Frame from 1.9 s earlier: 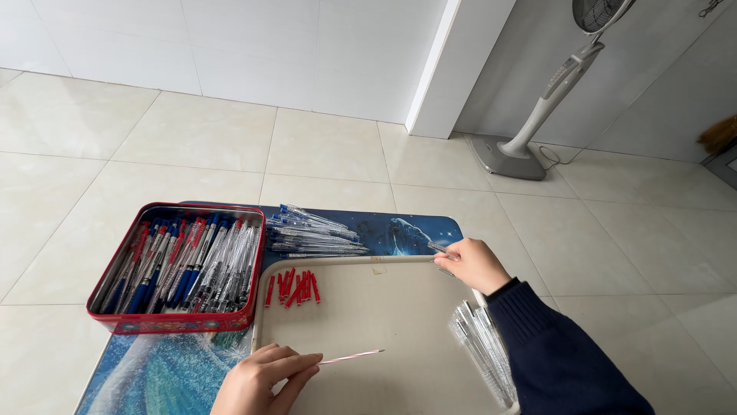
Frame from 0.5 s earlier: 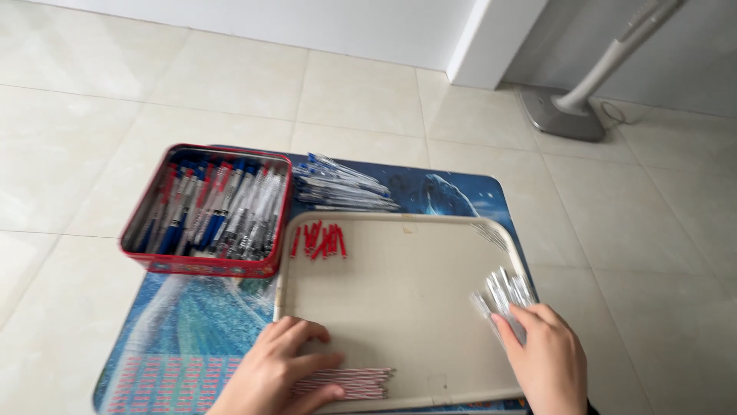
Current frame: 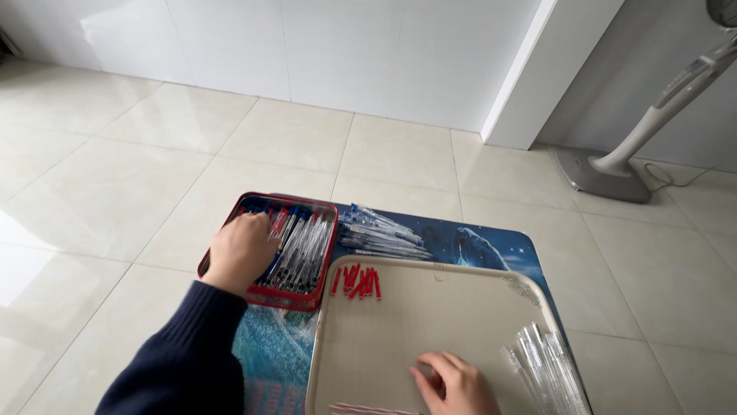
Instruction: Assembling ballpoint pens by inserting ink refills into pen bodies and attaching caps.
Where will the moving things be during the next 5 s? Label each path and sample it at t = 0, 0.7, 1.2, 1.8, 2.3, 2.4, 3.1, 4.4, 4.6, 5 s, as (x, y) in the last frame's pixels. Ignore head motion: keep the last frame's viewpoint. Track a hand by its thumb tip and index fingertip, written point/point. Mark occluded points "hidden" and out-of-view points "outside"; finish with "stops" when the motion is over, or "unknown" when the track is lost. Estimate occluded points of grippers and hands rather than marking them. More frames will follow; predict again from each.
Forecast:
clear pen barrel: hidden (340, 270) (420, 354) (419, 359) (416, 362) (417, 361) (428, 346) (479, 338) (425, 377) (466, 370)
red pen clip: hidden hidden (387, 341) (393, 352) (393, 357) (391, 354) (359, 281) hidden hidden hidden
clear pen cap: hidden hidden (393, 342) (398, 350) (396, 355) (397, 358) (407, 337) (460, 321) (415, 374) (461, 316)
left hand: (274, 240)/(262, 239) (330, 278)/(332, 278) (383, 350)/(382, 338) (383, 355)/(386, 348) (384, 357)/(385, 356) (382, 355)/(380, 360) (349, 298)/(352, 297) (370, 363)/(377, 362) (376, 366)/(383, 367) (371, 367)/(377, 368)
right hand: (415, 372)/(420, 366) (428, 363)/(428, 359) (416, 360)/(405, 342) (412, 366)/(412, 348) (410, 367)/(408, 354) (414, 365)/(412, 359) (428, 352)/(420, 343) (468, 355)/(469, 331) (418, 384)/(411, 366) (479, 339)/(507, 354)

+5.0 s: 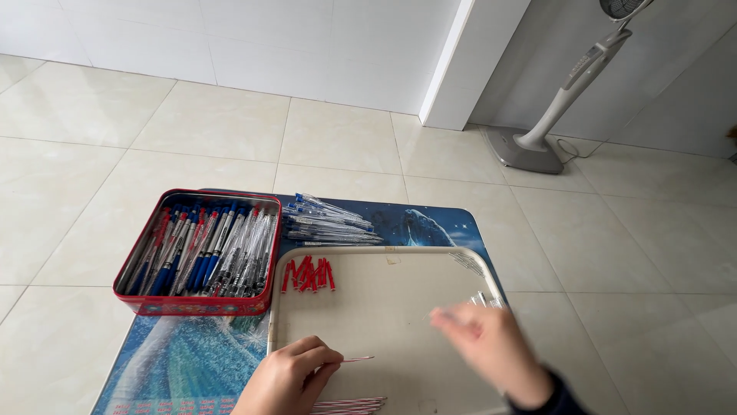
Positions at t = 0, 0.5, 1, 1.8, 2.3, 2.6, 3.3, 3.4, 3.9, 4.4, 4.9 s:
clear pen barrel: (428, 349) (468, 334) (504, 320) (487, 331) hidden hidden hidden hidden hidden hidden hidden
clear pen cap: (419, 298) (452, 242) hidden hidden hidden hidden hidden hidden hidden hidden hidden
red-striped ink refill: (346, 360) (346, 367) (344, 376) hidden hidden hidden hidden hidden hidden hidden hidden
clear pen barrel: hidden hidden hidden hidden hidden (206, 208) (370, 343) (368, 348) (383, 337) (381, 337) (385, 330)
red pen clip: hidden hidden hidden hidden hidden hidden (329, 334) (337, 348) (354, 331) (356, 336) (337, 318)
clear pen cap: hidden hidden hidden hidden hidden hidden hidden (344, 347) (359, 328) (359, 333) (364, 325)
left hand: (334, 363)/(341, 363) (336, 368)/(340, 370) (334, 378)/(336, 382) (316, 362)/(315, 368) (193, 231)/(191, 229) (197, 225)/(194, 225) (353, 343)/(348, 344) (363, 352)/(356, 353) (342, 336)/(346, 323) (343, 336)/(345, 336) (322, 315)/(319, 327)
right hand: (437, 318)/(464, 328) (447, 260)/(452, 257) (499, 322)/(493, 322) (470, 342)/(479, 326) (385, 354)/(391, 338) (386, 343)/(392, 334) (376, 350)/(374, 329) (370, 357)/(361, 337) (382, 344)/(371, 327) (378, 348)/(370, 330) (381, 338)/(373, 322)

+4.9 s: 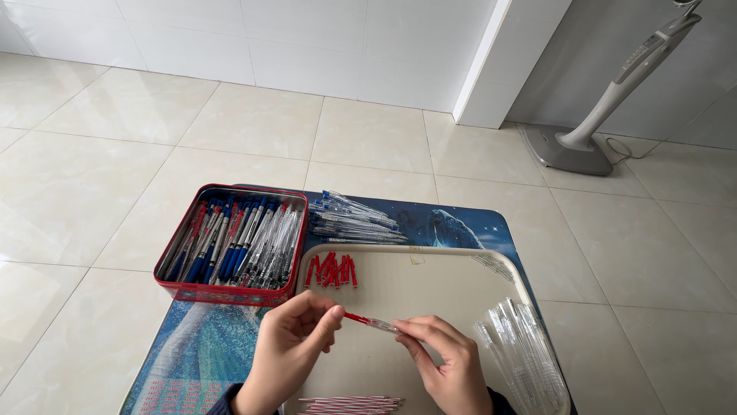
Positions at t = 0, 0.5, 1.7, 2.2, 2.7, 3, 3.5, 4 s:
clear pen barrel: (403, 332) (410, 325) (467, 324) (432, 355) (518, 274) (512, 269) (515, 338) (506, 344)
red pen clip: (356, 317) (331, 279) hidden hidden hidden hidden hidden hidden
clear pen cap: (382, 325) (388, 319) (441, 309) (412, 345) (501, 257) (488, 260) hidden hidden
red-striped ink refill: hidden hidden (367, 336) (368, 347) (364, 343) (363, 343) (352, 377) (369, 395)
left hand: (341, 312)/(338, 324) (330, 291)/(328, 295) (343, 345)/(351, 342) (344, 349)/(352, 349) (340, 350)/(348, 345) (341, 352)/(346, 348) (338, 374)/(337, 377) (364, 393)/(357, 392)
right hand: (399, 340)/(392, 323) (411, 329)/(403, 319) (461, 327)/(453, 316) (405, 354)/(410, 358) (497, 278)/(496, 283) (495, 268)/(500, 270) (509, 347)/(507, 328) (499, 353)/(502, 341)

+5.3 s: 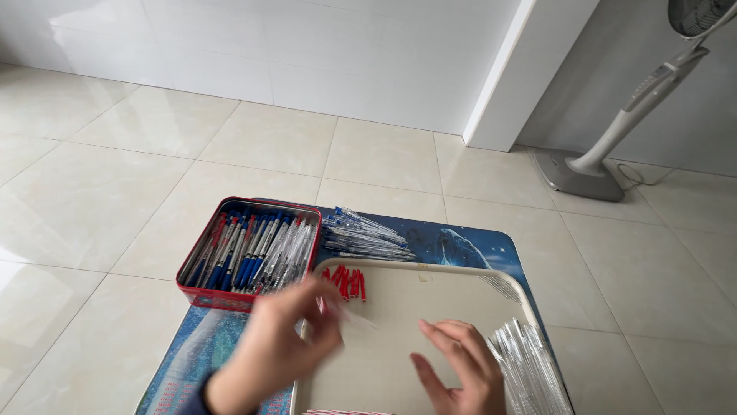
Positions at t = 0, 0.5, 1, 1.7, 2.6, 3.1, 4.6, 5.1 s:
clear pen barrel: (346, 315) (405, 358) (404, 358) (411, 353) (416, 341) (436, 347) (521, 294) (524, 315)
red pen clip: (321, 304) (375, 350) (378, 352) (365, 335) (346, 276) hidden hidden hidden
clear pen cap: hidden (380, 349) (381, 352) (385, 342) (392, 337) (385, 353) (504, 275) hidden
left hand: (329, 316)/(333, 311) (371, 356)/(367, 346) (370, 359)/(368, 355) (374, 360)/(365, 337) (328, 290)/(335, 293) (379, 369)/(386, 344) (353, 359)/(358, 365) (352, 367)/(361, 361)
right hand: (411, 355)/(417, 326) (395, 364)/(391, 340) (394, 367)/(391, 347) (393, 359)/(392, 343) (413, 344)/(405, 336) (417, 349)/(397, 351) (497, 294)/(495, 293) (528, 321)/(518, 322)

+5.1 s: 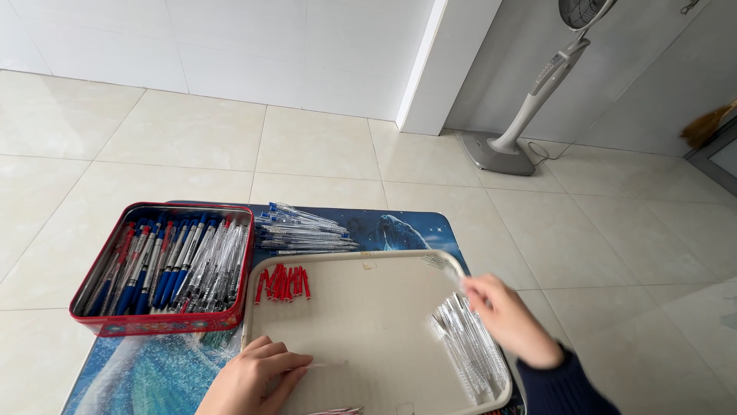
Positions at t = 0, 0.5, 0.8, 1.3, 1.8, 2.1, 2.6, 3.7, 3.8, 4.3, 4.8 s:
clear pen barrel: (463, 288) (463, 331) hidden hidden hidden hidden hidden hidden hidden hidden hidden
red-striped ink refill: (317, 365) (323, 403) hidden hidden hidden hidden hidden hidden hidden hidden hidden
clear pen barrel: hidden hidden hidden hidden hidden hidden hidden (269, 269) (341, 343) (355, 367) (365, 369)
red pen clip: hidden hidden hidden hidden hidden hidden hidden hidden (309, 343) (332, 368) (333, 365)
left hand: (303, 370)/(312, 362) (314, 404)/(312, 410) (315, 409)/outside (189, 249)/(206, 247) (213, 230)/(223, 231) (217, 228)/(223, 226) (225, 229)/(220, 224) (260, 275)/(261, 288) (306, 341)/(301, 347) (324, 373)/(326, 359) (321, 369)/(326, 361)
right hand: (467, 294)/(459, 295) (453, 339)/(452, 323) (403, 357)/(399, 340) (358, 365)/(353, 363) (360, 364)/(356, 362) (360, 363)/(357, 364) (361, 363)/(357, 364) (374, 348)/(373, 336) (365, 360)/(368, 334) (347, 373)/(339, 344) (344, 378)/(347, 360)

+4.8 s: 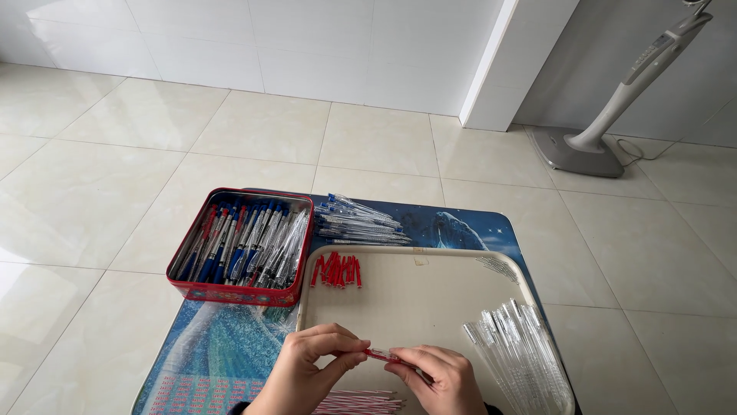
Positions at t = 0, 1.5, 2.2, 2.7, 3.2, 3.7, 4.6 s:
clear pen barrel: (409, 364) (412, 344) (434, 337) (470, 325) (483, 354) stops
red pen clip: (378, 355) (334, 278) hidden hidden hidden hidden hidden
clear pen cap: (383, 354) (384, 334) (390, 346) (428, 320) (489, 397) (475, 394) (490, 250)
red-striped ink refill: hidden hidden (373, 350) (358, 349) (373, 383) hidden hidden
left hand: (366, 356)/(371, 349) (328, 297)/(329, 301) (377, 368)/(386, 339) (365, 351)/(369, 350) (377, 385)/(370, 383) (369, 380)/(359, 392) (362, 370)/(356, 377)
right hand: (387, 369)/(391, 352) (402, 352)/(397, 331) (423, 339)/(406, 344) (452, 331)/(446, 323) (507, 395)/(493, 372) (486, 404)/(492, 407) (493, 258)/(506, 271)

